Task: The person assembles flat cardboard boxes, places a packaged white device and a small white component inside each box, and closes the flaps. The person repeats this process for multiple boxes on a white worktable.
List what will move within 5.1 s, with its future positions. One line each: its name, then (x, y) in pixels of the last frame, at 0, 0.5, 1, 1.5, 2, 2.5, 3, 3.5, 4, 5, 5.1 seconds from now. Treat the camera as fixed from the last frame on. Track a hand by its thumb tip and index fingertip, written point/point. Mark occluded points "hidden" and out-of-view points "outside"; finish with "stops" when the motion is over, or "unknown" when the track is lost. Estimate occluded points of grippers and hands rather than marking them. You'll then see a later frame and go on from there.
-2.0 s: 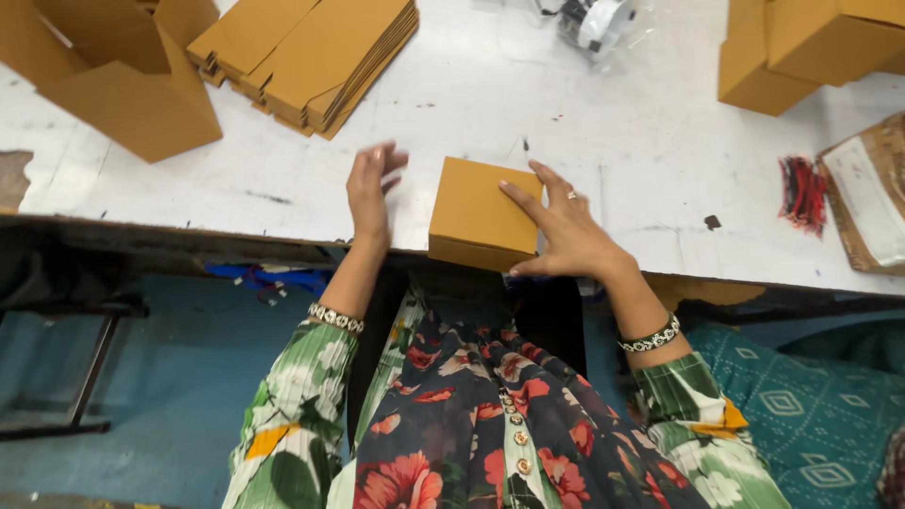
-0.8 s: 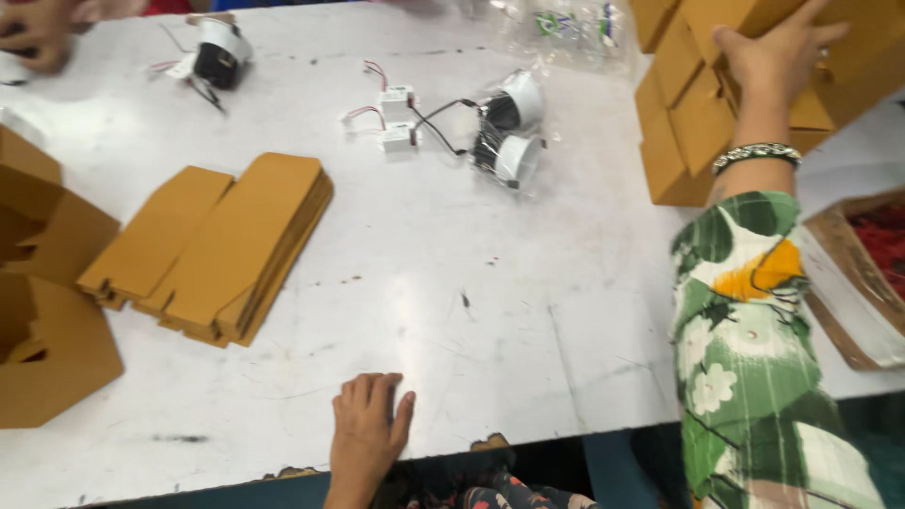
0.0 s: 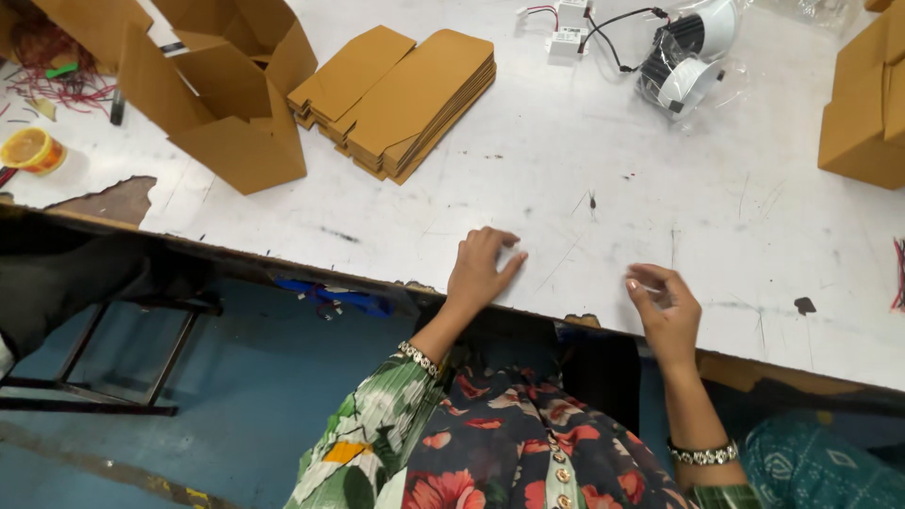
brown cardboard box: (229, 124) (229, 124) (256, 123) (534, 242) (523, 226) (539, 220) stops
white downlight in plastic bag: (679, 79) (679, 79) (679, 79) (679, 79) (679, 79) (686, 87) (707, 110) (683, 209) (654, 210) (793, 171) (855, 156)
small white wired driver: (566, 45) (566, 45) (566, 45) (566, 45) (566, 45) (566, 45) (603, 46) (645, 93) (633, 93) (683, 185) (687, 215)
left hand: (521, 255)/(511, 241) (427, 174)/(399, 152) (234, 149)/(217, 130) (468, 258)/(478, 209) (512, 292)/(459, 207) (521, 288)/(469, 224) (530, 291)/(486, 231) (513, 280)/(477, 235) (502, 276)/(472, 237) (473, 241)/(439, 199) (481, 207)/(441, 166)
right hand: (632, 282)/(638, 265) (599, 274)/(601, 272) (604, 278)/(607, 277) (613, 277)/(613, 273) (605, 257)/(595, 245) (693, 118)/(727, 52) (690, 126)/(710, 116) (748, 164)/(751, 191) (664, 227)/(659, 165) (738, 215)/(839, 150) (764, 205)/(880, 143)

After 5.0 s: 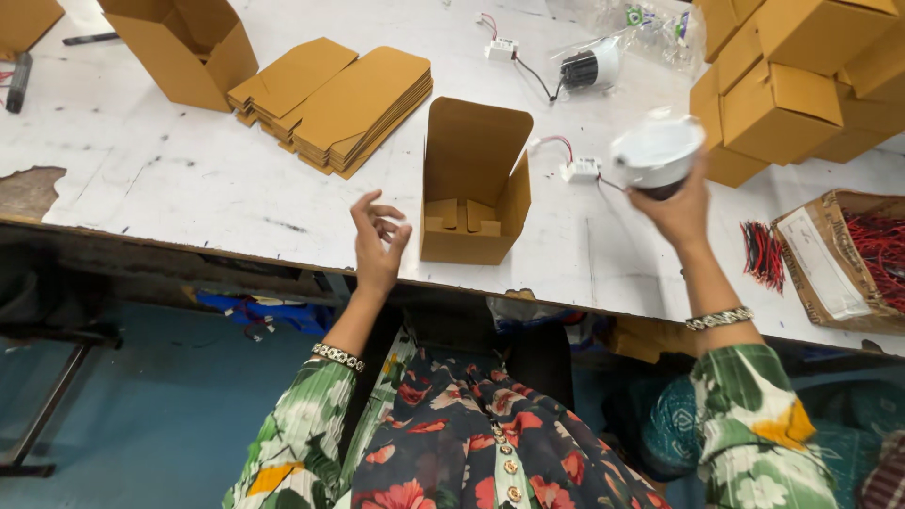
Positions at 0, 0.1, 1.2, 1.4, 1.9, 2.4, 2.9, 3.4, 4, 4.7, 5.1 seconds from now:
brown cardboard box: (472, 195) (472, 195) (480, 194) (483, 194) (495, 212) (493, 213) (507, 211) (507, 214) (502, 211) stops
white downlight in plastic bag: (658, 156) (694, 139) (463, 174) (466, 192) (474, 221) (475, 224) (488, 223) stops
small white wired driver: (583, 171) (589, 192) (557, 261) (557, 261) (560, 260) (562, 259) (564, 259) (682, 179) (501, 219) (552, 166) (494, 221)
left hand: (416, 222)/(379, 187) (422, 189)/(380, 154) (420, 201)/(422, 211) (433, 207)/(435, 214) (434, 206)/(440, 219) (436, 200)/(436, 221) (475, 192)/(463, 151) (461, 198)/(468, 176) (454, 196)/(461, 170) (477, 184)/(482, 181) (480, 189)/(475, 184)
right hand: (624, 194)/(684, 141) (642, 180)/(708, 131) (471, 220)/(473, 141) (494, 229)/(490, 161) (496, 251)/(485, 204) (477, 252)/(493, 213) (559, 269)/(580, 240) (674, 193)/(705, 173) (493, 229)/(496, 205) (566, 171)/(568, 151) (498, 234)/(486, 206)

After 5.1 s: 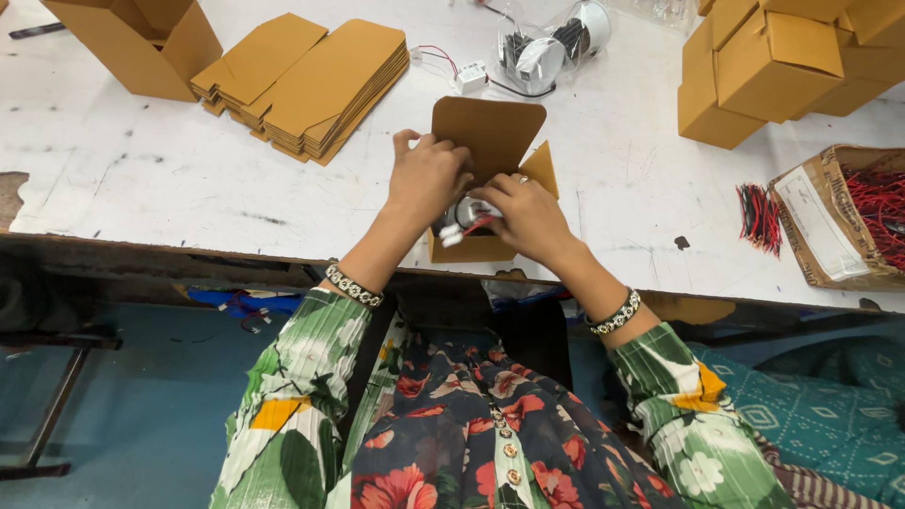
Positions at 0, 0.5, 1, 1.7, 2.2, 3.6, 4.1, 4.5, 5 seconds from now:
small white wired driver: (482, 209) (478, 224) (487, 223) (503, 207) (445, 184) hidden (470, 155) (441, 170) hidden
left hand: (467, 175)/(462, 170) (473, 172)/(466, 167) (454, 235)/(453, 217) (429, 192)/(427, 154) (470, 194)/(445, 152) (432, 199)/(438, 169) (463, 227)/(420, 167) (462, 234)/(449, 219) (445, 218)/(440, 208)
right hand: (488, 222)/(474, 193) (482, 237)/(477, 217) (493, 233)/(482, 212) (504, 195)/(510, 175) (471, 168)/(453, 148) (453, 232)/(462, 200) (480, 157)/(485, 133) (441, 176)/(444, 146) (447, 194)/(451, 189)

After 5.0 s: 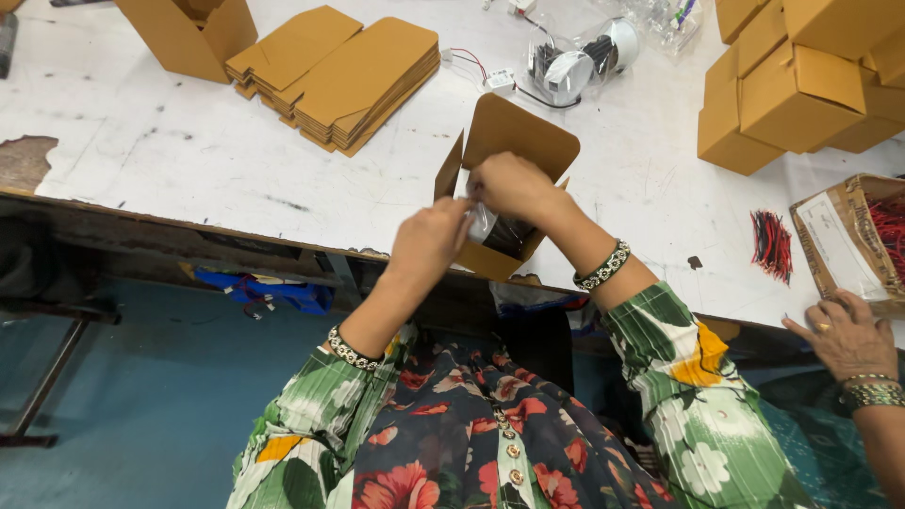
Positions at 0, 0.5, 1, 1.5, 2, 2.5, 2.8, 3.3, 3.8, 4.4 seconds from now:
left hand: (470, 219)/(464, 209) (511, 221)/(485, 162) (490, 238)/(495, 201) (475, 241)/(488, 211) (490, 209)/(501, 201) (524, 226)/(507, 213) (520, 226)/(526, 207) (522, 230)/(526, 206) (523, 232)/(523, 207) (471, 196)/(475, 193)
right hand: (472, 197)/(475, 192) (546, 191)/(544, 179) (568, 240)/(567, 231) (544, 245)/(568, 201) (525, 251)/(542, 215) stops

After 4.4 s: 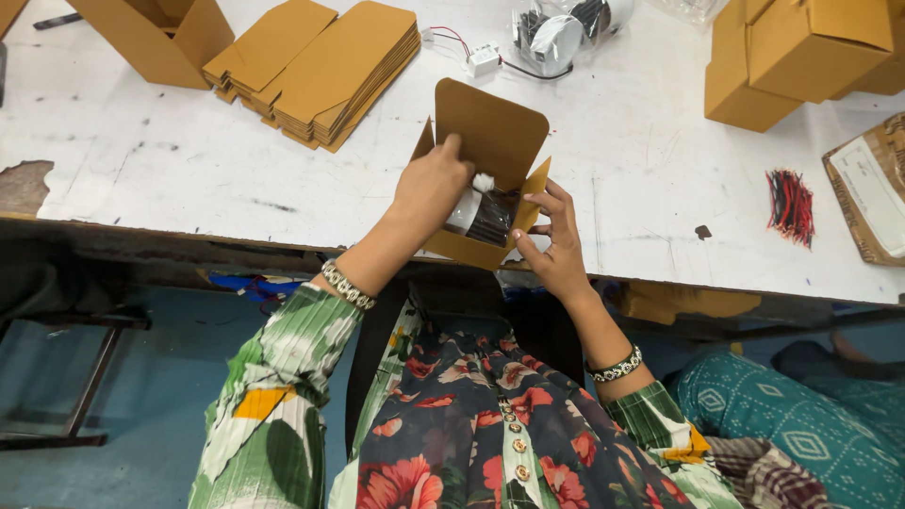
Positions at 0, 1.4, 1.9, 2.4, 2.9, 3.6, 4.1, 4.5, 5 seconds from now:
left hand: (455, 180)/(460, 177) (500, 188)/(498, 166) (426, 182)/(401, 149) (488, 255)/(484, 202) (495, 259)/(500, 212) (435, 242)/(421, 203) (465, 239)/(466, 195) (460, 229)/(465, 197) (458, 218)/(464, 199)
right hand: (517, 233)/(528, 195) (518, 132)/(511, 131) (485, 166)/(491, 156) (489, 166)/(493, 158) (592, 139)/(525, 145) (482, 253)/(481, 191) (487, 240)/(486, 190) (494, 229)/(493, 202) (496, 217)/(502, 205)

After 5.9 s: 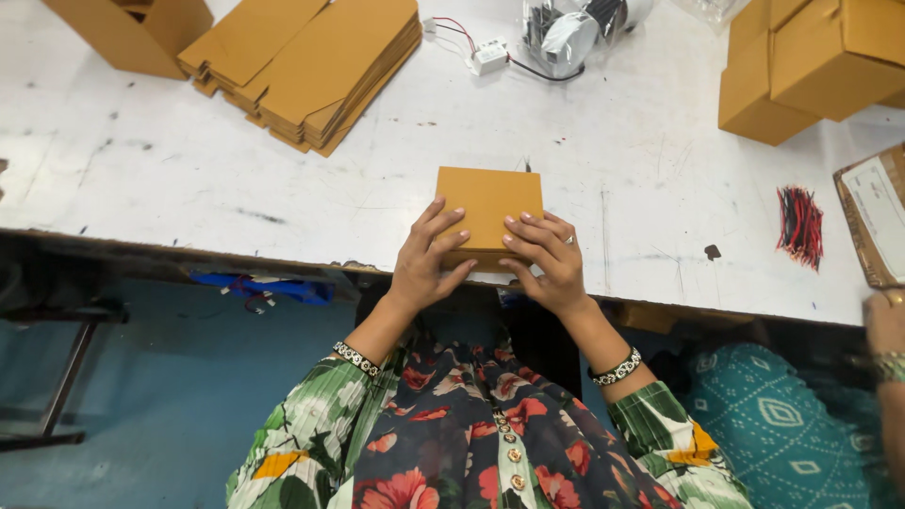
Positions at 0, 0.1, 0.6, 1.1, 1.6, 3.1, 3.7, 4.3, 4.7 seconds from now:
brown cardboard box: (488, 215) (488, 218) (490, 218) (487, 213) (483, 210) (491, 205) (555, 217) (674, 210) (737, 186)
left hand: (473, 261)/(466, 233) (476, 261)/(465, 234) (479, 263)/(466, 238) (480, 261)/(465, 237) (476, 253)/(462, 227) (467, 248)/(464, 234) (514, 221)/(527, 215) (529, 268)/(545, 252) (506, 255)/(509, 247)
right hand: (500, 259)/(506, 239) (500, 259)/(505, 241) (501, 261)/(506, 245) (502, 256)/(506, 243) (500, 248)/(504, 233) (497, 245)/(506, 229) (530, 264)/(533, 240) (631, 232)/(644, 208) (684, 207)/(711, 174)

